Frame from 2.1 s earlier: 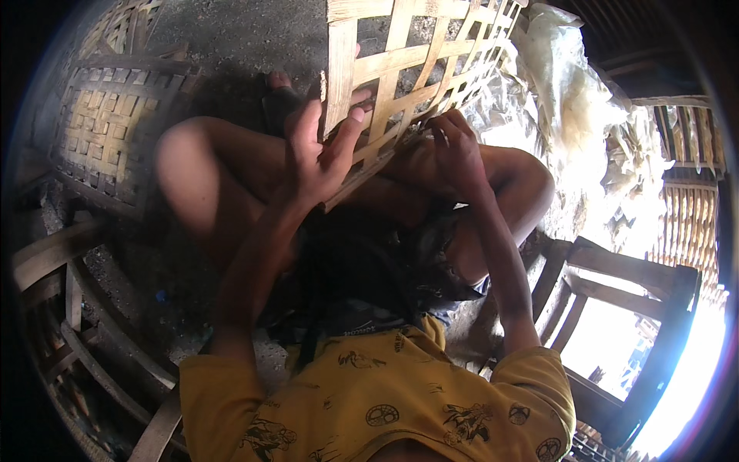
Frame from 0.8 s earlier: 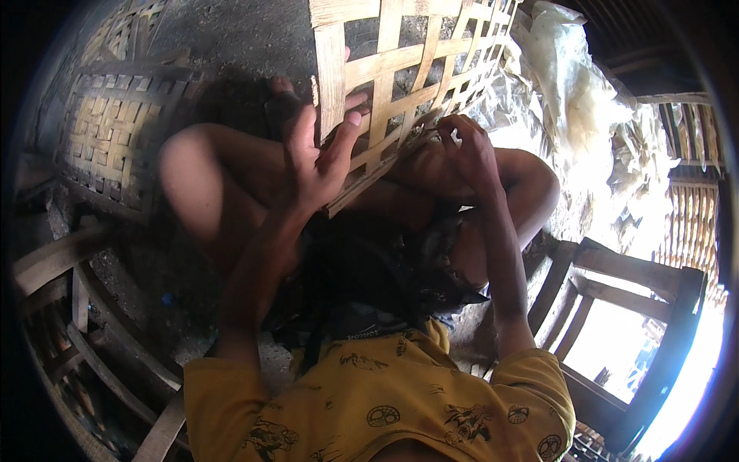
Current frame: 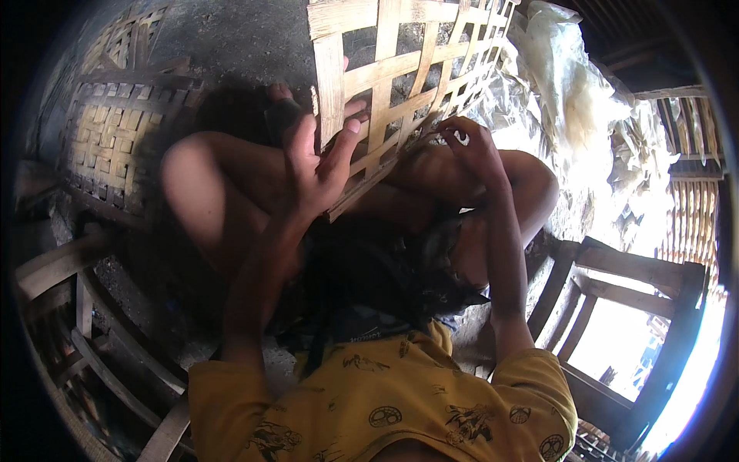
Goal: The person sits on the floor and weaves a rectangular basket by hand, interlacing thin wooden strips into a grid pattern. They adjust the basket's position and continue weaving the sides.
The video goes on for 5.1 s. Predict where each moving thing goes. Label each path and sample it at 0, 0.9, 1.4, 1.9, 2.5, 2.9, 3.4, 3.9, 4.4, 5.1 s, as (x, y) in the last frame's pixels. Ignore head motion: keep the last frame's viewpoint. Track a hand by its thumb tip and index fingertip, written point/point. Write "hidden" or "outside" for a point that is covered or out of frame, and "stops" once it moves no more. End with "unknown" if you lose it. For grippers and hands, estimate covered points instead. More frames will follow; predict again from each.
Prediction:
small thin stick: (432, 133) (438, 129) (443, 122) (432, 131) (437, 123) (431, 132) (443, 127) stops
left hand: (352, 125)/(333, 71) (349, 126)/(325, 69) (350, 127)/(330, 71) (348, 125)/(329, 71) (347, 127)/(326, 71) (346, 128)/(326, 72) (345, 127)/(327, 73) (343, 125)/(314, 72) stops

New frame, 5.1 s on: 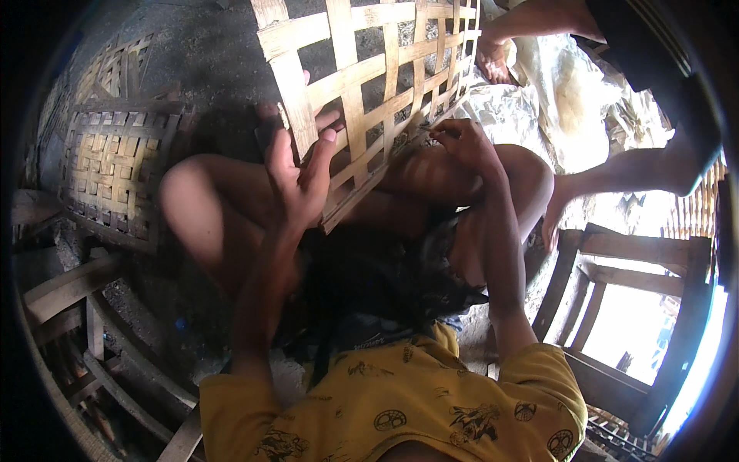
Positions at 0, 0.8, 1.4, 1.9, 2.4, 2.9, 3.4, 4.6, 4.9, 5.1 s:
woven bamboo lattice panel: (374, 81) (369, 86) (367, 80) (367, 83) (375, 81) (377, 76) (389, 73) (365, 121) (352, 119) (367, 122)
small thin stick: (426, 129) (414, 137) (422, 133) (428, 131) (440, 121) (433, 117) (430, 120) (473, 89) (401, 73) (359, 55)
left hand: (327, 136)/(298, 85) (327, 135)/(290, 87) (323, 134)/(305, 107) (321, 130)/(312, 122) (329, 129)/(322, 129) (329, 130)/(323, 122) (328, 137)/(317, 107) (380, 204)/(395, 162) (263, 67)/(256, 71) (281, 91)/(276, 95)
right hand: (435, 138)/(436, 134) (427, 145)/(420, 138) (416, 156)/(417, 153) (438, 138)/(437, 134) (451, 127)/(446, 123) (442, 121)/(440, 119) (442, 120)/(439, 116) (488, 103)/(481, 91) (423, 79)/(415, 74) (367, 51)/(361, 48)

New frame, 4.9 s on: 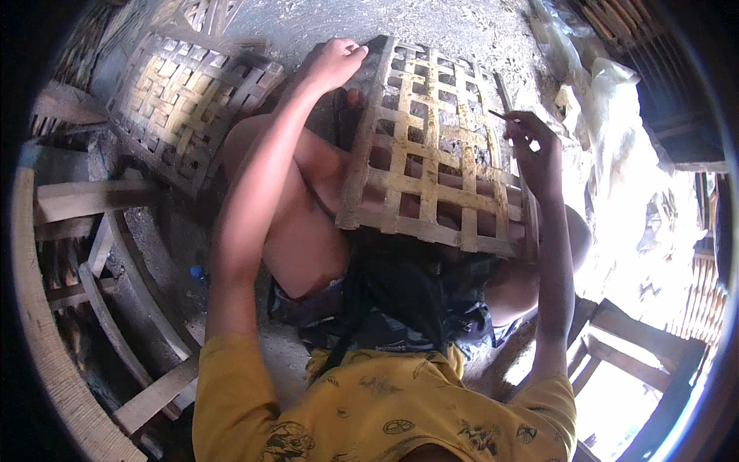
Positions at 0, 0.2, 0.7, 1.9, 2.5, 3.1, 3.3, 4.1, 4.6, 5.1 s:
small thin stick: (498, 114) (463, 82) (421, 55) (412, 67) (407, 76) (399, 89) (402, 93) (400, 95) (403, 94) (427, 105)
left hand: (373, 59)/(362, 59) (377, 87)/(370, 89) (388, 98)/(382, 100) (386, 97)/(382, 96) (384, 96)/(380, 94) (376, 92)/(376, 90) (377, 93)/(377, 91) (382, 93)/(379, 87) (387, 97)/(378, 92) (393, 100)/(379, 93)
right hand: (515, 127)/(509, 119) (472, 82)/(466, 76) (429, 55)/(425, 53) (416, 71)/(408, 65) (412, 78)/(404, 75) (412, 90)/(402, 88) (414, 94)/(401, 88) (411, 101)/(403, 91) (417, 101)/(405, 92) (441, 106)/(428, 98)

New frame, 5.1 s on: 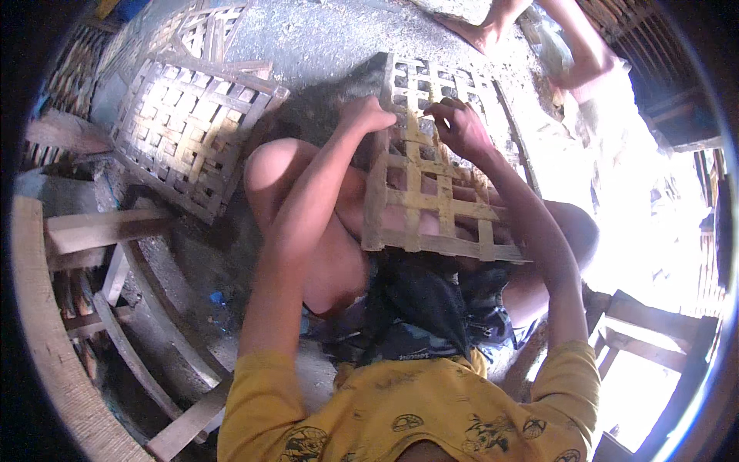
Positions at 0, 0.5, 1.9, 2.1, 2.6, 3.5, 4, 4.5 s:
woven bamboo lattice panel: (441, 150) (437, 152) (425, 156) (426, 155) (427, 154) (442, 163) stops
small thin stick: (421, 114) (464, 106) (457, 113) (452, 112) (448, 113) (398, 75) (390, 74) (391, 80)
left hand: (386, 112)/(371, 106) (390, 108)/(383, 105) (373, 115)/(350, 83) (380, 113)/(355, 80) (385, 108)/(375, 99) (372, 85)/(363, 90) stops
right hand: (435, 114)/(422, 107) (482, 109)/(471, 104) (470, 114)/(461, 108) (467, 116)/(459, 110) (463, 117)/(455, 111) (403, 78)/(395, 75) (391, 77)/(392, 75) (400, 81)/(389, 78)

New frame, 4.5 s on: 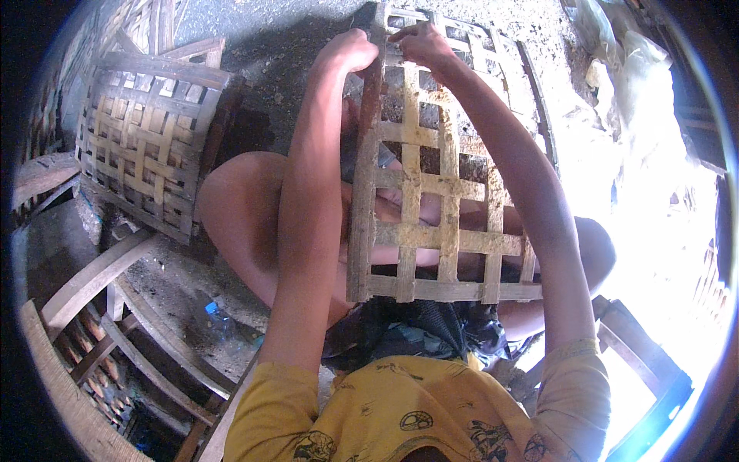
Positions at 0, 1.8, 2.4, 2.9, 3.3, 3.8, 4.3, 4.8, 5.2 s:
small thin stick: (389, 40) (386, 69) (375, 64) (387, 70) (401, 65) (394, 64) (399, 50) (397, 54) (405, 59)
left hand: (365, 53)/(361, 51) (362, 52)/(350, 55) (361, 49)/(354, 49) (364, 48)/(355, 45) (360, 51)/(358, 46) (364, 52)/(355, 52) (381, 51)/(382, 50) (370, 34)/(374, 36) (386, 37)/(400, 53)
right hand: (401, 43)/(387, 37) (396, 69)/(383, 70) (388, 65)/(375, 63) (402, 67)/(388, 66) (408, 59)/(402, 63) (405, 61)/(396, 63) (412, 46)/(400, 45) (401, 51)/(390, 47) (415, 59)/(405, 59)

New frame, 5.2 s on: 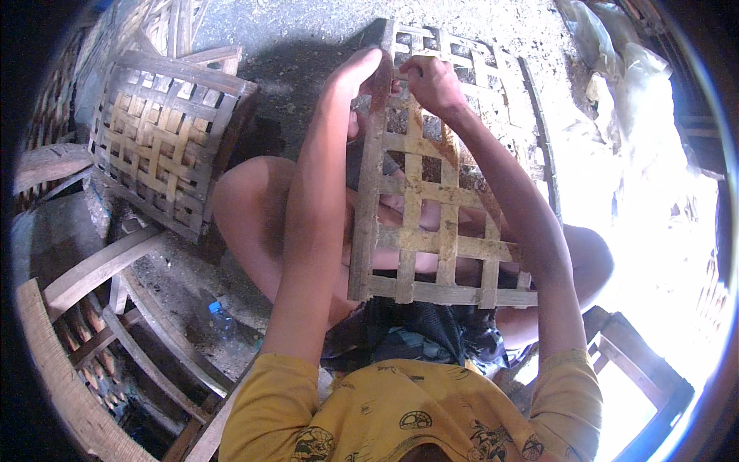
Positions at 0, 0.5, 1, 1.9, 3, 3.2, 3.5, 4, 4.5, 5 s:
woven bamboo lattice panel: (453, 156) (440, 151) (442, 152) (438, 151) (427, 148) (432, 149) (429, 140) (447, 10) (552, 47) (653, 125)
small thin stick: (400, 73) hidden hidden (408, 70) (506, 102) (495, 106) (500, 104) (637, 126) (586, 117) (618, 103)
left hand: (381, 52)/(395, 66) (371, 47)/(378, 61) (372, 45)/(378, 56) (366, 54)/(379, 67) (354, 55)/(361, 64) (370, 55)/(373, 64) (370, 37)/(374, 49) unknown
right hand: (409, 72)/(400, 72) (391, 78)/(383, 81) (394, 81)/(387, 85) (407, 70)/(411, 70) (505, 109)/(502, 111) (496, 115)/(496, 118) (501, 112)/(504, 112) (643, 128)/(627, 115) (587, 127)/(583, 114) (616, 155)/(635, 136)

